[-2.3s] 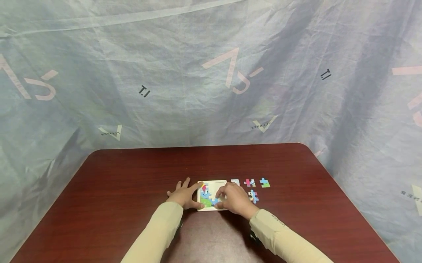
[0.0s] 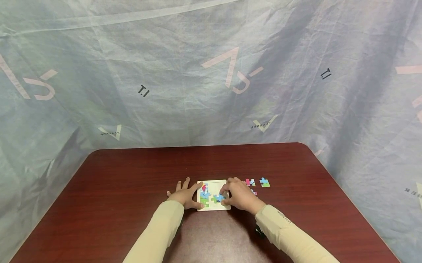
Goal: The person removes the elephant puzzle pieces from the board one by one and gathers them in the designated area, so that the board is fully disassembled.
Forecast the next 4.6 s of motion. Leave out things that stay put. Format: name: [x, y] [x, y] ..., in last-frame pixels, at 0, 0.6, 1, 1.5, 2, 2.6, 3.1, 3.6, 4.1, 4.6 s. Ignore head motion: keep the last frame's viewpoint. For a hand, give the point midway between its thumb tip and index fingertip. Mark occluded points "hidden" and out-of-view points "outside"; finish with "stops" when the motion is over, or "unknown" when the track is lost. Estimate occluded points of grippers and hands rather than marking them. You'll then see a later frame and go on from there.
blue and green puzzle piece: [218, 198] [220, 194] [226, 193] [236, 191] [244, 189] [254, 191] [262, 190] [267, 193] stops
right hand: [223, 199] [225, 195] [232, 194] [240, 191] [249, 190] [259, 191] [266, 191] [271, 195] [273, 197] [268, 192]

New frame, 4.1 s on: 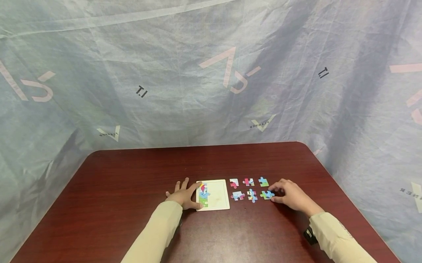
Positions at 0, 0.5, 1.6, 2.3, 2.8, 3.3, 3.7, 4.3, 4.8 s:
right hand: [272, 196] [266, 191] [245, 186] [230, 187] [221, 188] [214, 189] [211, 190] [208, 191] [208, 191]

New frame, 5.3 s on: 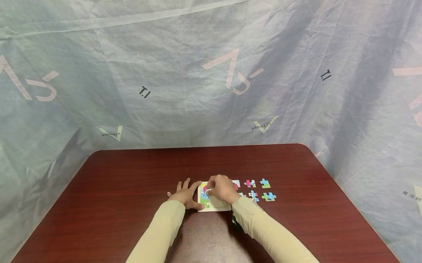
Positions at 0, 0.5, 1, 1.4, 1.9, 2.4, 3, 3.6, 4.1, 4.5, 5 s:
yellow and pink corner puzzle piece: [204, 188] [206, 188] [207, 189] [211, 190] [211, 190] [214, 189] [218, 190] [225, 191] [232, 193] [237, 197] [240, 203]
right hand: [210, 192] [212, 189] [212, 190] [215, 190] [215, 191] [218, 190] [223, 190] [230, 191] [236, 194] [242, 197] [246, 204]

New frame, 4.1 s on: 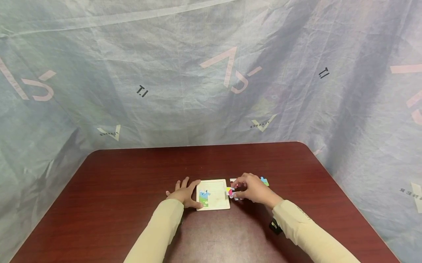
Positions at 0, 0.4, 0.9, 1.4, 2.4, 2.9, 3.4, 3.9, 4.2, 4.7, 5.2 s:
yellow and pink corner puzzle piece: [231, 192] [236, 195] [239, 202] [241, 207] stops
right hand: [234, 193] [240, 196] [244, 203] [245, 208] [242, 199] [233, 194] [224, 191] [217, 191] [212, 193] [208, 194] [206, 196]

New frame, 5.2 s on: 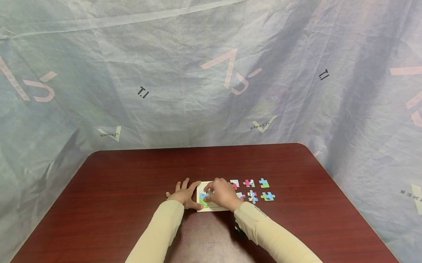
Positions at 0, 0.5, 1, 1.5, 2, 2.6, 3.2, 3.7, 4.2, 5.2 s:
light blue puzzle piece: [203, 196] [204, 196] [204, 195] [204, 195] [204, 195] [210, 192] [211, 193] [212, 193] [213, 194] [226, 191]
right hand: [207, 197] [208, 196] [209, 195] [210, 195] [209, 192] [215, 190] [215, 194] [216, 195] [216, 194] [230, 191]

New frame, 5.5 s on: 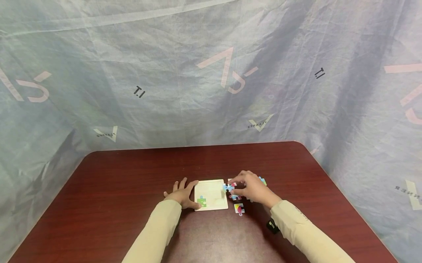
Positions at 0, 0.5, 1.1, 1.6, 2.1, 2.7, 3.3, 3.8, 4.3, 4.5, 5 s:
light blue puzzle piece: [229, 188] [237, 191] [246, 194] [250, 201] [254, 208] [255, 208] [254, 211] [254, 211] [254, 211] [254, 211] hidden
right hand: [232, 188] [241, 190] [249, 195] [254, 201] [258, 208] [258, 209] [253, 198] [238, 197] [227, 196] [223, 197] [214, 197]

